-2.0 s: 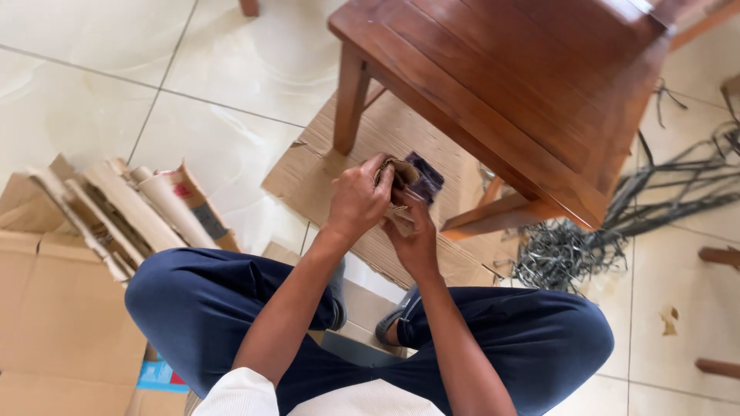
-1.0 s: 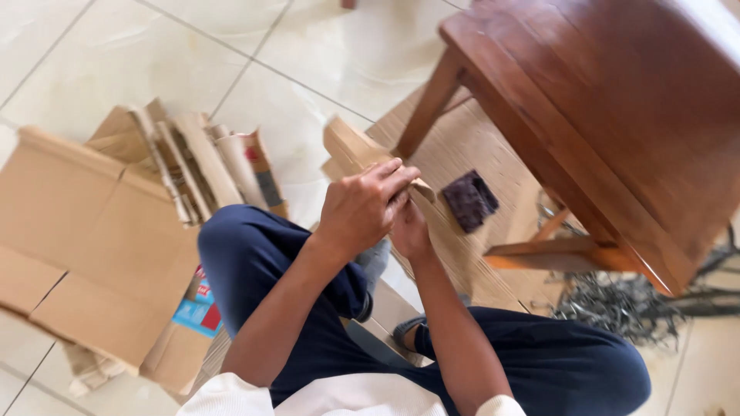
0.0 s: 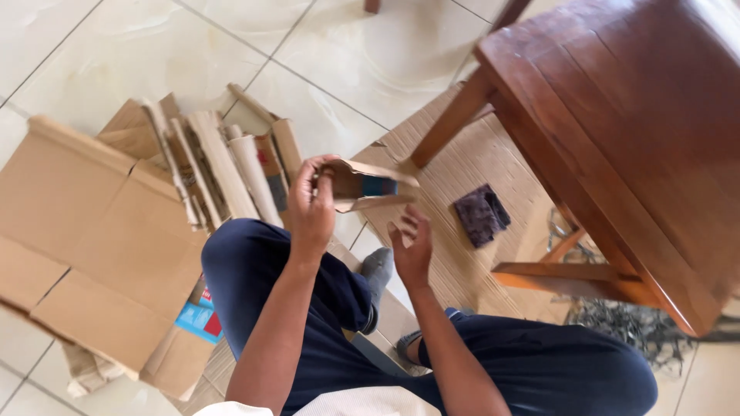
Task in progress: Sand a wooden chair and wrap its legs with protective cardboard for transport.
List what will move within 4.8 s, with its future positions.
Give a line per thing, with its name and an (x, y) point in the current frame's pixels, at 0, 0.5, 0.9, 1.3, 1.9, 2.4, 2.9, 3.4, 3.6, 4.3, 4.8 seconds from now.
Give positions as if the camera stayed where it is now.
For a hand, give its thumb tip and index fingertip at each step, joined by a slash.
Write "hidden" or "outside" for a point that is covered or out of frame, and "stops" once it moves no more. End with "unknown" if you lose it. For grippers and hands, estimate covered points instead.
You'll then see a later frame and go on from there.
folded cardboard sleeve with dark print inside: (364, 185) (514, 240) (564, 285) (572, 287) (566, 276) (563, 273) (572, 275) (565, 272) (565, 273) (553, 267) (564, 271)
left hand: (324, 170)/(334, 158) (517, 227)/(519, 213) (540, 303)/(571, 264) (553, 297)/(564, 257) (555, 283)/(564, 243) (548, 288)/(564, 246) (545, 288)/(568, 247) (538, 284)/(563, 259) (550, 287)/(568, 253) (535, 284)/(555, 254) (557, 282)/(556, 243)
right hand: (390, 229)/(404, 212) (488, 260)/(511, 231) (547, 304)/(555, 273) (559, 302)/(579, 285) (567, 283)/(609, 270) (551, 270)/(579, 261) (564, 251)/(600, 263) (554, 252)/(578, 254) (557, 248)/(591, 261) (555, 256)/(580, 256) (559, 258)/(596, 265)

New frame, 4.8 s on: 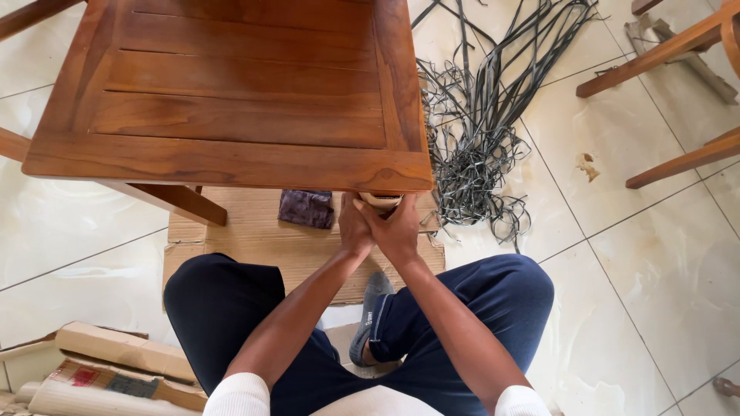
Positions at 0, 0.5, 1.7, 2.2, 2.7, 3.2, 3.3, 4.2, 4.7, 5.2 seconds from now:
folded cardboard sleeve with dark print inside: (380, 201) (380, 203) (378, 193) (364, 210) hidden hidden hidden (362, 216) stops
left hand: (391, 209)/(363, 182) (387, 217)/(377, 182) (383, 200)/(384, 181) (375, 221)/(369, 193) (378, 233)/(378, 218) (367, 237)/(362, 212) (373, 235)/(368, 209) (379, 231)/(371, 203) (383, 229)/(380, 209) (379, 227)/(371, 201)
right hand: (359, 202)/(389, 181) (360, 199)/(376, 187) (354, 196)/(374, 178) (357, 225)/(372, 190) (416, 195)/(416, 188) (397, 169)/(395, 165) (398, 162)/(399, 161) (446, 137)/(441, 132) (394, 196)/(386, 201) (360, 225)/(362, 198)

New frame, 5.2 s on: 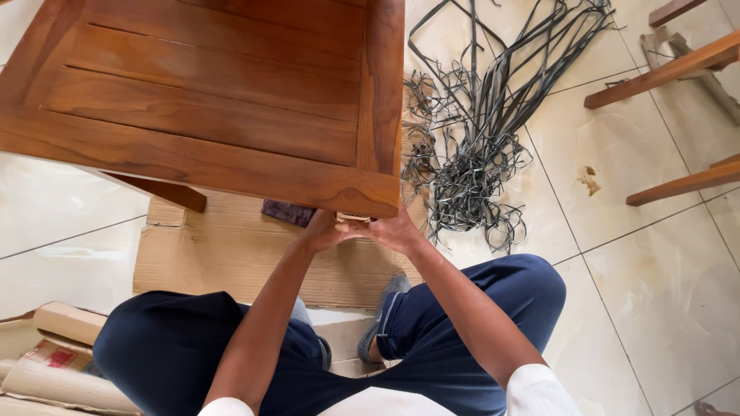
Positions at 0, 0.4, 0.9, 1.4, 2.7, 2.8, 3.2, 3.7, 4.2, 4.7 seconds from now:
short black plastic tie strip: hidden hidden (335, 221) (300, 241) (301, 245) (300, 245) (305, 242) (323, 242) (347, 224) (347, 228)
left hand: (368, 231)/(362, 203) (367, 231)/(363, 207) (331, 213)/(332, 212) (325, 205)/(335, 200) (331, 213)/(336, 207) (331, 215)/(334, 205) (338, 223)/(339, 220) (346, 231)/(345, 230) (354, 231)/(356, 231) (364, 235)/(362, 231)
right hand: (344, 230)/(350, 201) (347, 226)/(349, 202) (346, 222)/(345, 201) (339, 220)/(342, 205) (363, 213)/(372, 206) (362, 212)/(371, 204) (365, 217)/(372, 209) (374, 228)/(375, 227) (365, 248)/(366, 241) (386, 234)/(381, 238)

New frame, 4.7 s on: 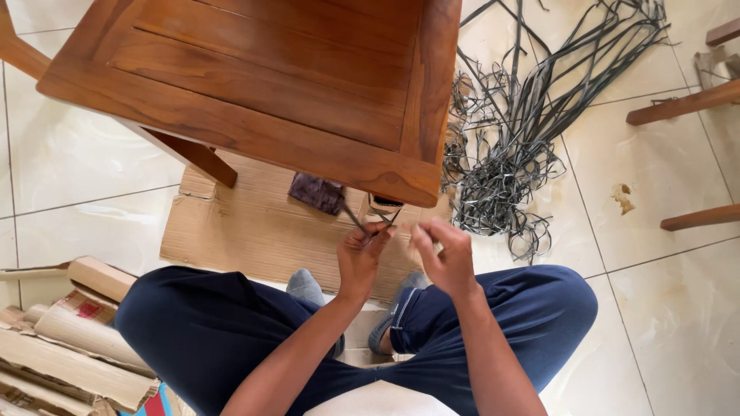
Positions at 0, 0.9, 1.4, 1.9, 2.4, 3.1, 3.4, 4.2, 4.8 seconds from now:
short black plastic tie strip: (372, 223) (385, 219) (393, 217) (388, 218) (394, 211) (399, 216) (389, 223) (381, 219) (396, 212)
left hand: (388, 231)/(387, 228) (386, 234)/(388, 230) (389, 236)/(389, 234) (389, 253)/(386, 248) (394, 242)/(391, 235) (407, 213)/(383, 179) (410, 206)/(379, 178) (378, 222)/(360, 201) (373, 222)/(373, 221)
right hand: (413, 232)/(407, 235) (399, 224)/(396, 227) (405, 223)/(402, 231) (397, 226)/(395, 220) (404, 229)/(397, 216) (412, 221)/(403, 210) (397, 234)/(390, 224) (389, 233)/(392, 233) (397, 220)/(400, 215)

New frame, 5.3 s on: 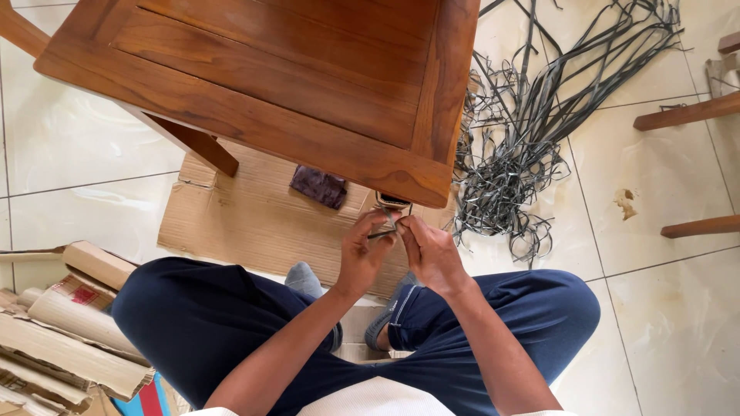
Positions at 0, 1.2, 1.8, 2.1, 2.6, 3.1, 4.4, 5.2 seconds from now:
small cutting blade: hidden hidden hidden hidden (406, 219) hidden (431, 231) (430, 236)
left hand: (391, 234)/(392, 219) (381, 230)/(390, 219) (376, 226)/(385, 219) (384, 224)/(389, 218) (403, 238)/(402, 230) (401, 239)/(402, 226) (378, 208)/(397, 211) (401, 221)/(403, 218)
right hand: (402, 228)/(402, 223) (427, 169)/(429, 161) (411, 164)/(425, 144) (425, 192)/(426, 186) (406, 239)/(404, 233) (408, 221)/(412, 218) (410, 221)/(410, 211) (412, 222)/(413, 212)

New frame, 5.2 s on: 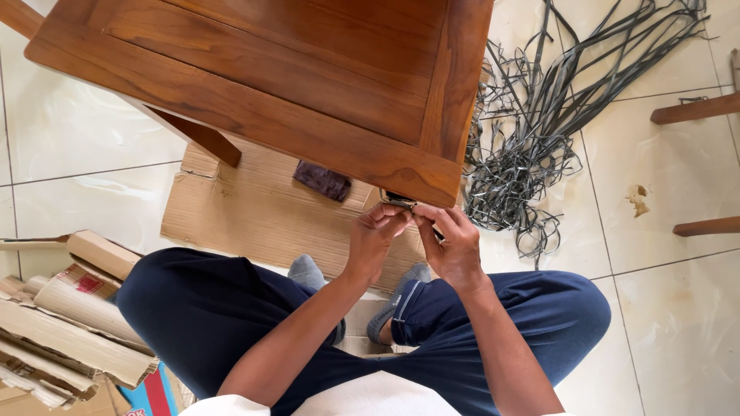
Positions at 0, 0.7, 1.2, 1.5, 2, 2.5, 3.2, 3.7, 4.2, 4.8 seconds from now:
small cutting blade: (437, 233) (434, 235) (433, 233) (437, 232) (451, 211) (460, 188) hidden hidden hidden hidden
left hand: (407, 216)/(409, 213) (406, 217)/(409, 215) (405, 225)/(403, 213) (403, 219)/(400, 209) (400, 215)/(399, 212) (406, 227)/(400, 222) (386, 236)/(381, 235) (386, 239)/(382, 237) (393, 237)/(400, 219) (403, 234)/(402, 233)
right hand: (418, 218)/(419, 208) (418, 221)/(417, 212) (416, 224)/(415, 215) (415, 223)/(414, 213) (428, 199)/(441, 191) (470, 179)/(465, 178) (419, 208)/(424, 199) (418, 213)/(415, 207) (405, 233)/(405, 232) (405, 226)/(412, 231)

